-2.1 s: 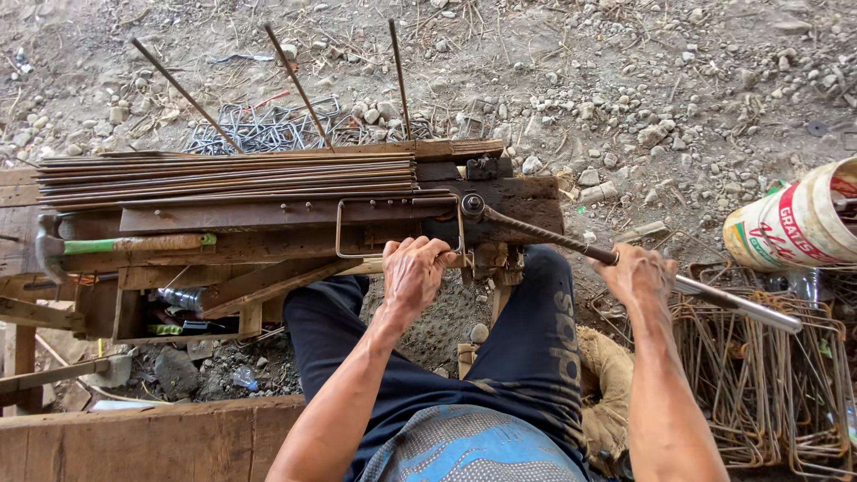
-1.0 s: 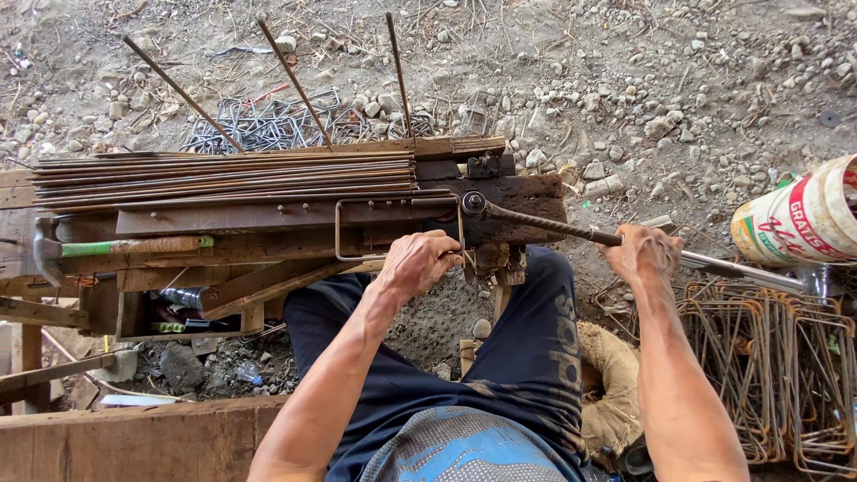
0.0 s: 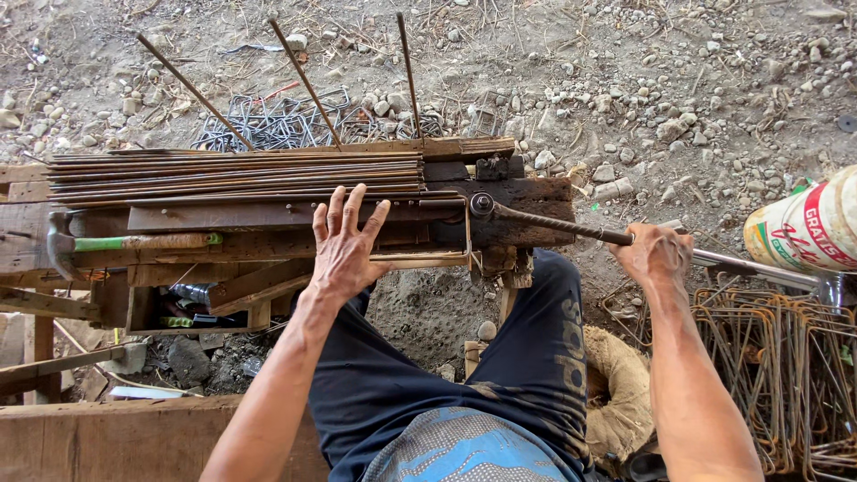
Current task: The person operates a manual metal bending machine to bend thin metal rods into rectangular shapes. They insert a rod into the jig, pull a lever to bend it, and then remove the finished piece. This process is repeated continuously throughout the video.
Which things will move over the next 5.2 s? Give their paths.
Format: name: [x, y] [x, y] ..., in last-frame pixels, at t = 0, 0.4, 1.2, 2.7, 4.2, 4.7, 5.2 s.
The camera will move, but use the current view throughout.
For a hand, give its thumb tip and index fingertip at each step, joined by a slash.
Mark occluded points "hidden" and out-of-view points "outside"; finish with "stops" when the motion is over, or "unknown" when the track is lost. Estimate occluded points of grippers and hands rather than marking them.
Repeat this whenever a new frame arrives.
metal bending lever with chrome handle: [648, 244] [648, 239] [648, 234] [617, 156] [587, 125] [596, 122] [644, 216]
thin metal rod bent into a rectangle: [406, 230] [407, 227] [431, 250] [438, 261] [435, 254] [437, 256] [438, 262]
left hand: [392, 267]/[388, 205] [379, 244]/[386, 196] [469, 317]/[462, 280] [480, 319]/[463, 264] [474, 269]/[413, 223] [477, 266]/[421, 219] [471, 268]/[422, 222]
right hand: [618, 242]/[626, 249] [622, 239]/[624, 244] [611, 232]/[624, 237] [594, 158]/[606, 167] [569, 140]/[583, 143] [574, 142]/[587, 143] [604, 216]/[624, 225]

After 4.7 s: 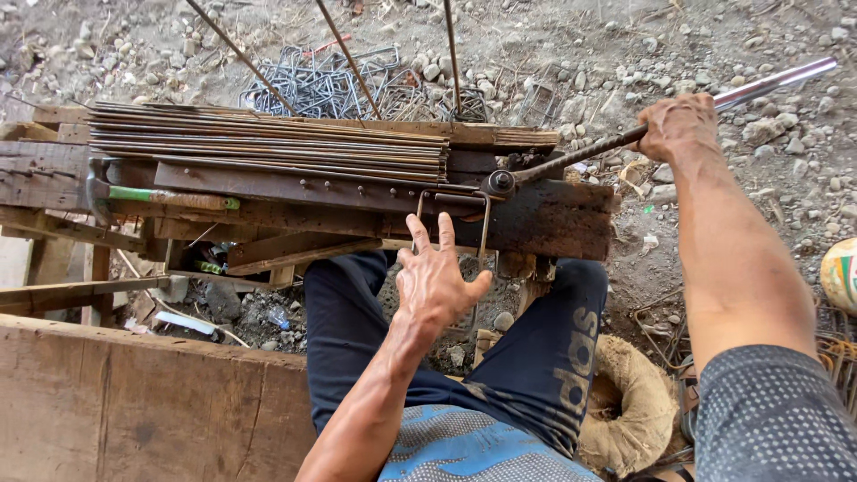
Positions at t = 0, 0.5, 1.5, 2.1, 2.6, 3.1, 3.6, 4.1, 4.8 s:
metal bending lever with chrome handle: [667, 123] [698, 237] [668, 324] [644, 357] [643, 358] [688, 299] [687, 298] [659, 133] [659, 133]
thin metal rod bent into a rectangle: [450, 257] [449, 264] [450, 255] [448, 256] [448, 254] [448, 260] [497, 316] [472, 349] [438, 351]
left hand: [490, 275]/[440, 215] [483, 278]/[439, 218] [488, 263]/[438, 206] [485, 266]/[438, 209] [487, 264]/[440, 207] [413, 284]/[424, 264] [441, 350]/[455, 325] [401, 356]/[413, 333] [374, 360]/[389, 339]
right hand: [636, 143]/[651, 145] [651, 236]/[674, 250] [628, 303]/[646, 321] [602, 336]/[622, 354] [602, 335]/[621, 354] [639, 286]/[660, 301] [634, 286]/[661, 303] [572, 332]/[533, 330] [514, 352]/[507, 345]

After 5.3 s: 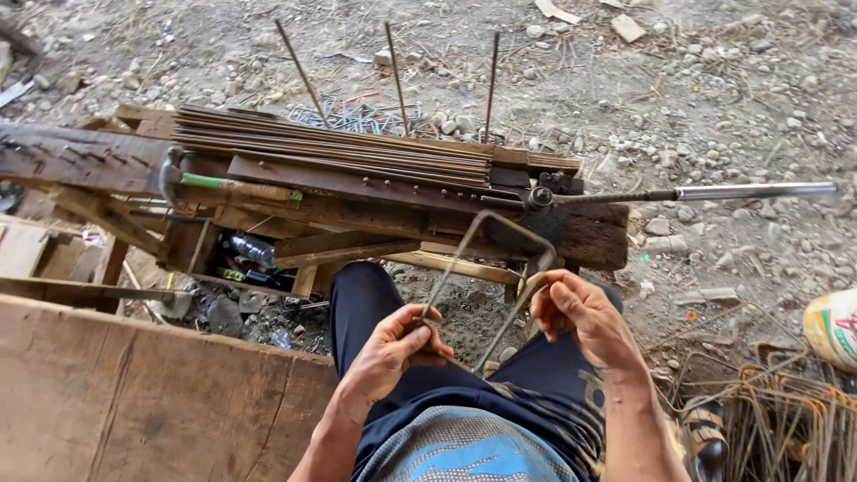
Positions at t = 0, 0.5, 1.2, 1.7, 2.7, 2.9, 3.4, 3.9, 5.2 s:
thin metal rod bent into a rectangle: [485, 292] [257, 124] hidden hidden hidden hidden hidden hidden hidden
thin straight metal rod: hidden hidden hidden hidden [342, 174] [336, 169] [364, 164] [371, 174] [372, 184]
left hand: [428, 327]/[438, 318] [235, 148]/[242, 145] [251, 113]/[250, 117] [304, 131]/[304, 126] [345, 163]/[347, 161] [341, 162]/[347, 158] [389, 164]/[405, 164] [387, 182]/[394, 182] [405, 185]/[401, 187]
right hand: [553, 289]/[530, 290] [540, 318]/[528, 320] [552, 346]/[544, 347] [546, 340]/[538, 342] [545, 340]/[538, 340] [558, 325]/[550, 323] [582, 213]/[580, 204] [540, 206]/[540, 208] [533, 209]/[535, 212]

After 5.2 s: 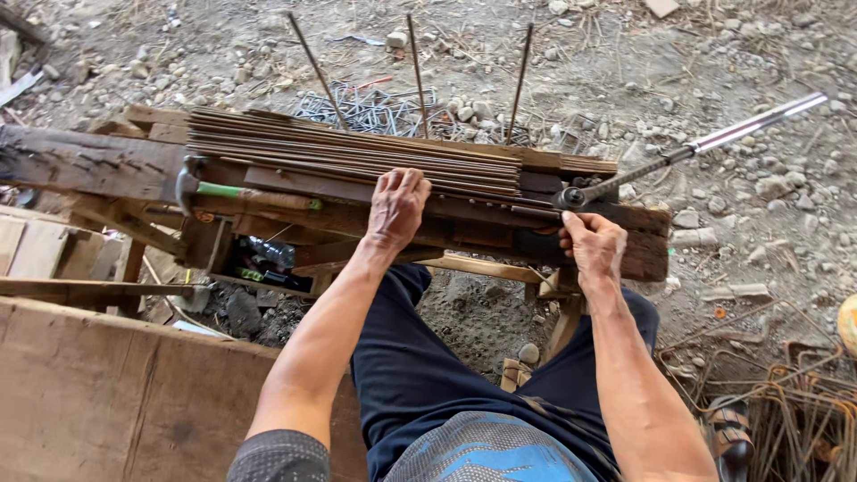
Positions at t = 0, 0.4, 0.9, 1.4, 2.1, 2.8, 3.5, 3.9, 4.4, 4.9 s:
left hand: [428, 190]/[424, 193] [427, 188]/[420, 172] [244, 174]/[222, 158] [247, 173]/[215, 157] [244, 174]/[222, 158] [245, 174]/[219, 160] [318, 159]/[309, 144] [422, 196]/[422, 191] stops
right hand: [565, 216]/[566, 218] [569, 213]/[570, 218] [576, 220]/[575, 223] [575, 219]/[575, 221] [579, 217]/[579, 220] [574, 217]/[575, 221] [577, 217]/[575, 220] [596, 211]/[597, 212] [567, 216]/[571, 220] [613, 185]/[614, 185]

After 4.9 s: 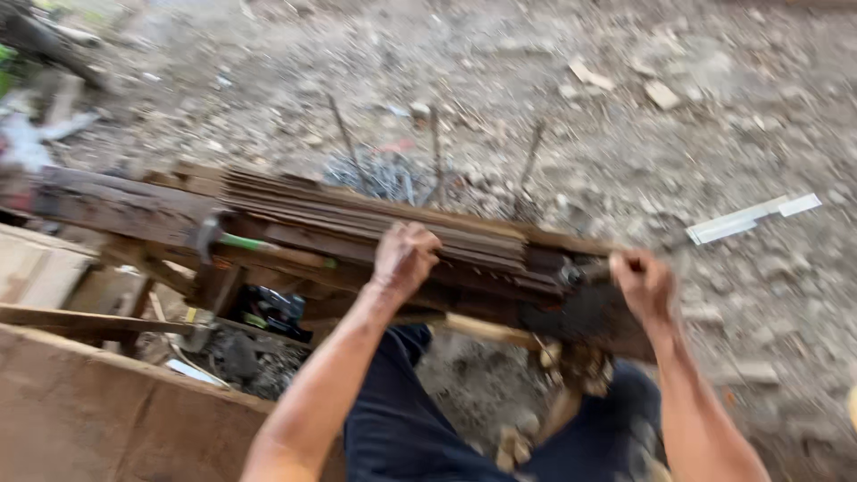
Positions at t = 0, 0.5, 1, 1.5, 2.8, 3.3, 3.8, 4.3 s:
metal bending lever with chrome handle: [694, 234] [692, 230] [702, 248] [713, 257] [724, 468] [752, 369] [698, 235] [698, 235]
right hand: [616, 258]/[617, 258] [688, 234]/[672, 227] [712, 250]/[718, 259] [716, 264]/[724, 265] [704, 461]/outside [683, 373]/[705, 349] [563, 297]/[570, 304] [571, 292]/[568, 298]

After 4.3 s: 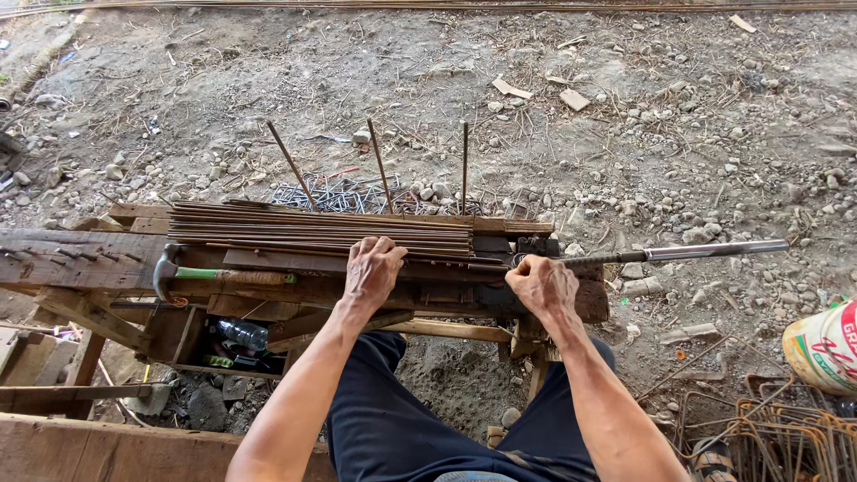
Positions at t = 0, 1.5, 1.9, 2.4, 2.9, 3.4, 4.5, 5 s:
thin straight metal rod: [364, 256] [499, 236] [558, 269] [636, 311] [587, 292] [569, 273] [562, 273] [559, 271]
left hand: [398, 262]/[401, 255] [510, 177]/[517, 175] [495, 239]/[489, 227] [389, 264]/[390, 255] [373, 261]/[377, 253] [401, 273]/[403, 260] [399, 286]/[406, 262] [395, 289]/[405, 262]
right hand: [518, 273]/[517, 280] [490, 297]/[469, 287] [600, 323]/[590, 314] [657, 347]/[653, 347] [602, 298]/[605, 300] [592, 277]/[593, 277] [555, 268]/[561, 281] [554, 271]/[563, 281]

